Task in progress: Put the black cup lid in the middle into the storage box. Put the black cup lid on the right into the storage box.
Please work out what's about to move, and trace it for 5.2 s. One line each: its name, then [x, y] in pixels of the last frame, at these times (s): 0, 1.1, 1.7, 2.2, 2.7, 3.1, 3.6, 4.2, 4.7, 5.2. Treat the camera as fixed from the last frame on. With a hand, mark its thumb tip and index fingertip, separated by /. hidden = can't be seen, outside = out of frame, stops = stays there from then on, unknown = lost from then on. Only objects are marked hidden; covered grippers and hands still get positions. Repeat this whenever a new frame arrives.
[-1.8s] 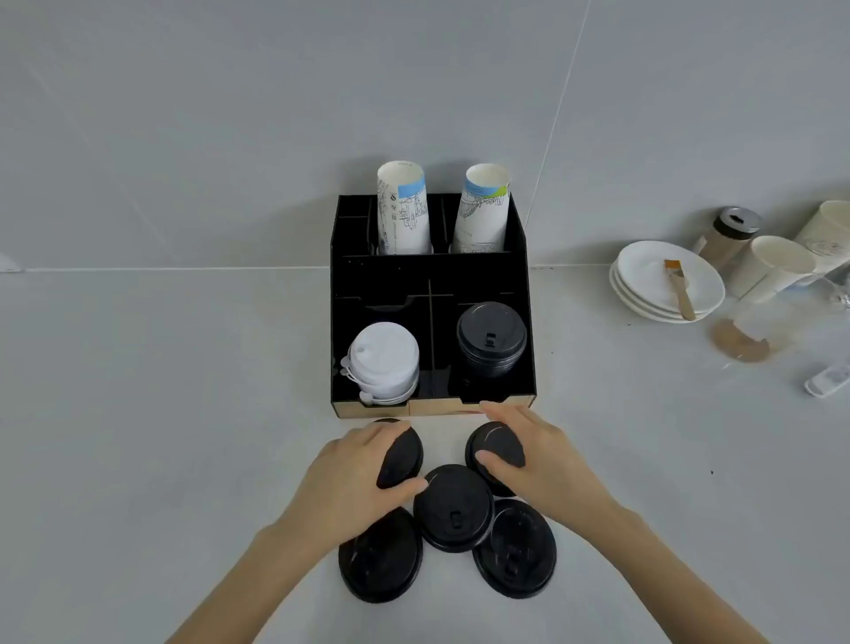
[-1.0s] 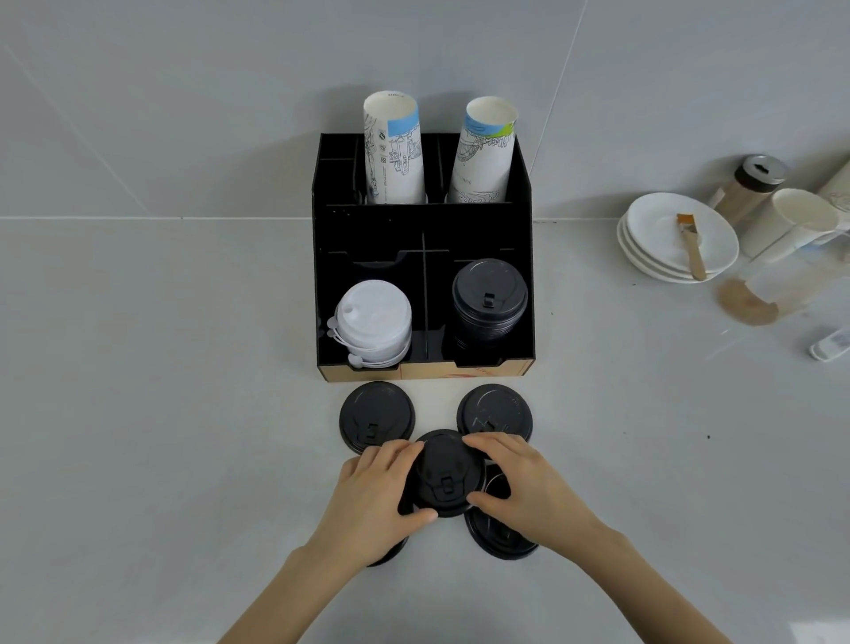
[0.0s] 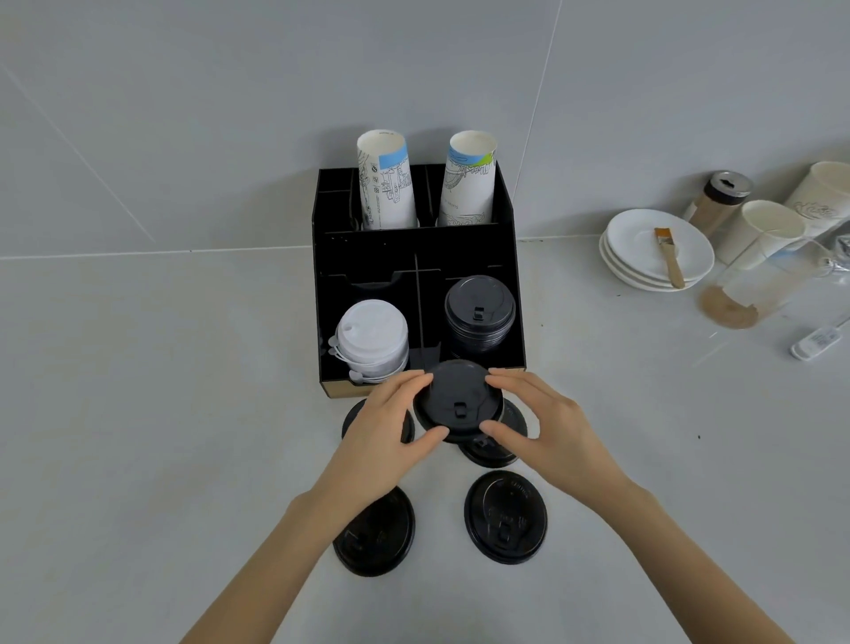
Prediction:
black cup lid: [458, 400] [483, 292] [482, 299] [480, 300] [481, 301] [480, 302] [480, 302] [480, 302] [480, 302] hidden
black cup lid: [493, 436] [493, 436] [493, 436] [493, 436] [493, 436] [493, 436] [493, 436] [488, 427] [486, 398] [487, 306]
left hand: [448, 423]/[438, 365] [472, 316]/[461, 274] [468, 319]/[459, 279] [464, 323]/[458, 283] [464, 322]/[458, 284] [465, 360]/[467, 323] [468, 438]/[466, 387] [478, 445]/[462, 392] [478, 421]/[460, 362] [478, 334]/[459, 281]
right hand: [480, 422]/[481, 375] [498, 314]/[504, 282] [495, 325]/[505, 292] [494, 328]/[500, 296] [497, 329]/[502, 293] [521, 367]/[522, 328] [506, 456]/[518, 409] [499, 451]/[509, 398] [502, 425]/[508, 372] [506, 332]/[511, 286]

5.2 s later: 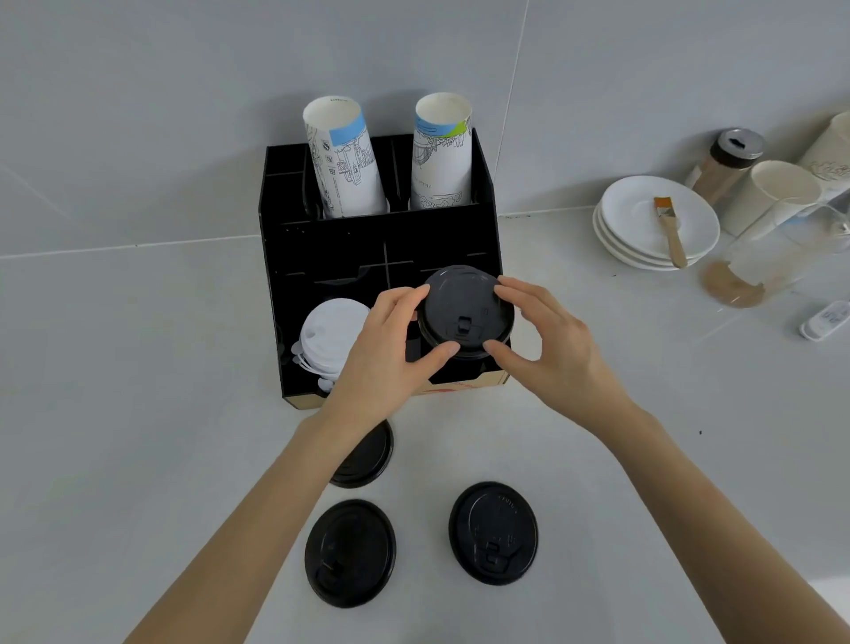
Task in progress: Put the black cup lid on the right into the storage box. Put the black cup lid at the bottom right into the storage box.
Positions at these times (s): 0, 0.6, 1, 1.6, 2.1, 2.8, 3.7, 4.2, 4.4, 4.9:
black cup lid: [465, 309] [457, 291] [461, 294] [461, 296] [461, 297] [461, 297] [461, 297] [461, 297] [461, 297] hidden
black cup lid: [493, 532] [493, 532] [493, 532] [493, 532] [493, 532] [493, 532] [480, 508] [468, 412] [468, 369] [461, 293]
left hand: [455, 342]/[431, 280] [448, 318]/[423, 272] [452, 319]/[429, 272] [447, 321]/[428, 271] [444, 378]/[435, 329] [467, 541]/[460, 471] [469, 533]/[456, 458] [454, 444]/[439, 373] [452, 398]/[435, 331] [450, 321]/[431, 269]
right hand: [486, 339]/[492, 284] [471, 314]/[478, 267] [475, 320]/[483, 274] [476, 322]/[482, 275] [495, 370]/[495, 314] [512, 556]/[517, 480] [501, 541]/[502, 475] [495, 443]/[492, 386] [497, 396]/[492, 340] [487, 315]/[481, 270]

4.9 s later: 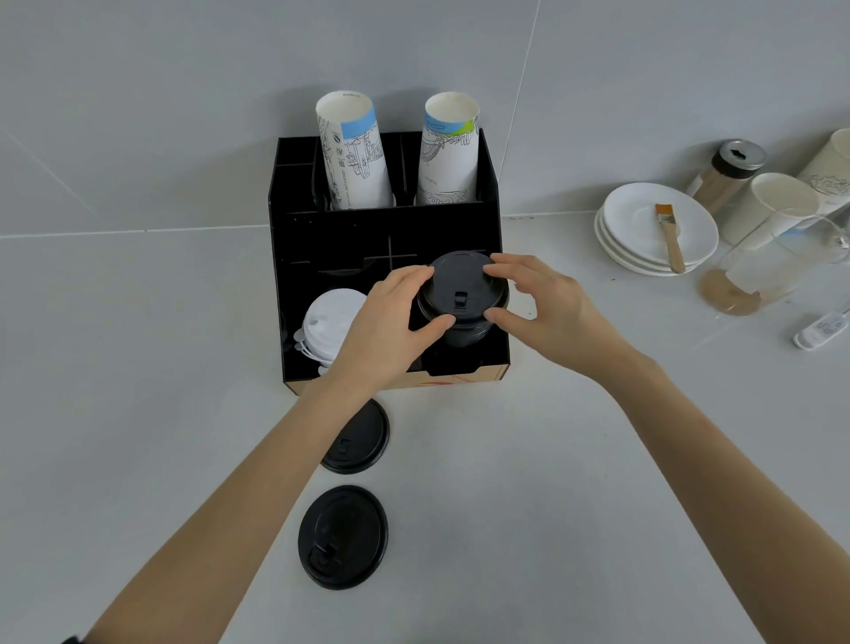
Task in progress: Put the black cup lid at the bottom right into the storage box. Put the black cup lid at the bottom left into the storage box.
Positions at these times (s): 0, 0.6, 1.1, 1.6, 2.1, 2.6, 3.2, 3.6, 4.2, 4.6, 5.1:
black cup lid: [343, 536] [343, 536] [343, 536] [343, 536] [343, 536] [341, 539] [351, 535] [361, 532] [402, 450] [443, 369] [462, 288]
left hand: [450, 313]/[434, 262] [451, 309]/[434, 263] [436, 315]/[428, 271] [375, 374]/[370, 332] [309, 484]/[308, 438] [314, 555]/[308, 483] [335, 557]/[317, 492] [351, 560]/[330, 497] [388, 478]/[369, 416] [429, 399]/[408, 339] [444, 319]/[429, 265]
right hand: [486, 308]/[483, 265] [485, 312]/[486, 268] [476, 315]/[478, 267] [428, 388]/[424, 330] [383, 502]/[378, 441] [369, 558]/[365, 489] [370, 553]/[372, 483] [377, 558]/[381, 480] [429, 476]/[427, 403] [471, 396]/[471, 327] [485, 317]/[487, 259]

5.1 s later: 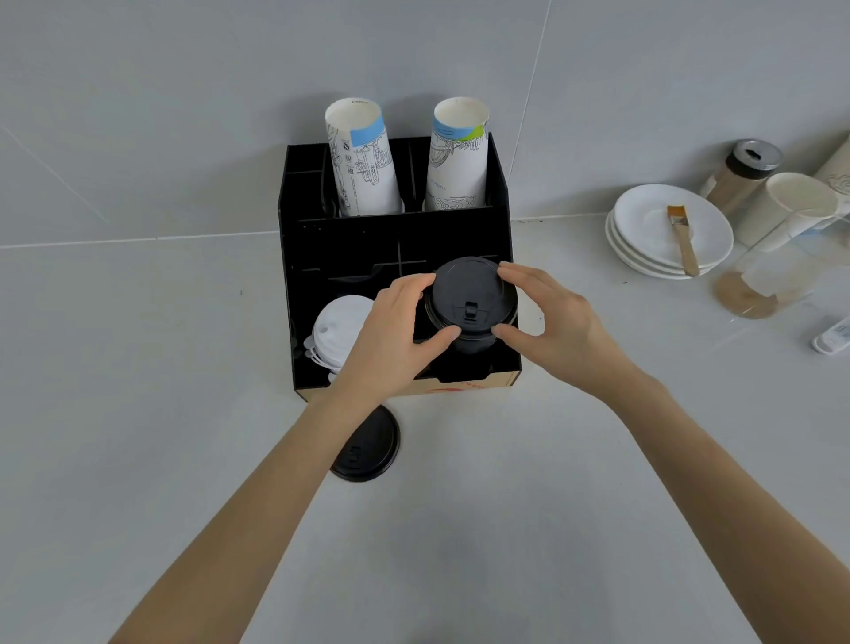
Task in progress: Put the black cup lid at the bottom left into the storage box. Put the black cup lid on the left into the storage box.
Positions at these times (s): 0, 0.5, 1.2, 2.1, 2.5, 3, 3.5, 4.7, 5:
black cup lid: [363, 442] [363, 442] [363, 442] [363, 442] [363, 442] [359, 440] [365, 441] [467, 307] [472, 288]
left hand: [456, 326]/[439, 272] [457, 317]/[442, 270] [457, 319]/[444, 268] [331, 409]/[330, 367] [320, 450]/[312, 407] [339, 466]/[328, 409] [347, 466]/[336, 412] [449, 335]/[434, 275] [455, 314]/[440, 259]
right hand: [496, 323]/[498, 266] [494, 313]/[494, 263] [490, 319]/[497, 270] [408, 400]/[402, 355] [381, 444]/[377, 399] [378, 461]/[373, 413] [386, 460]/[378, 415] [494, 333]/[486, 286] [498, 312]/[492, 267]

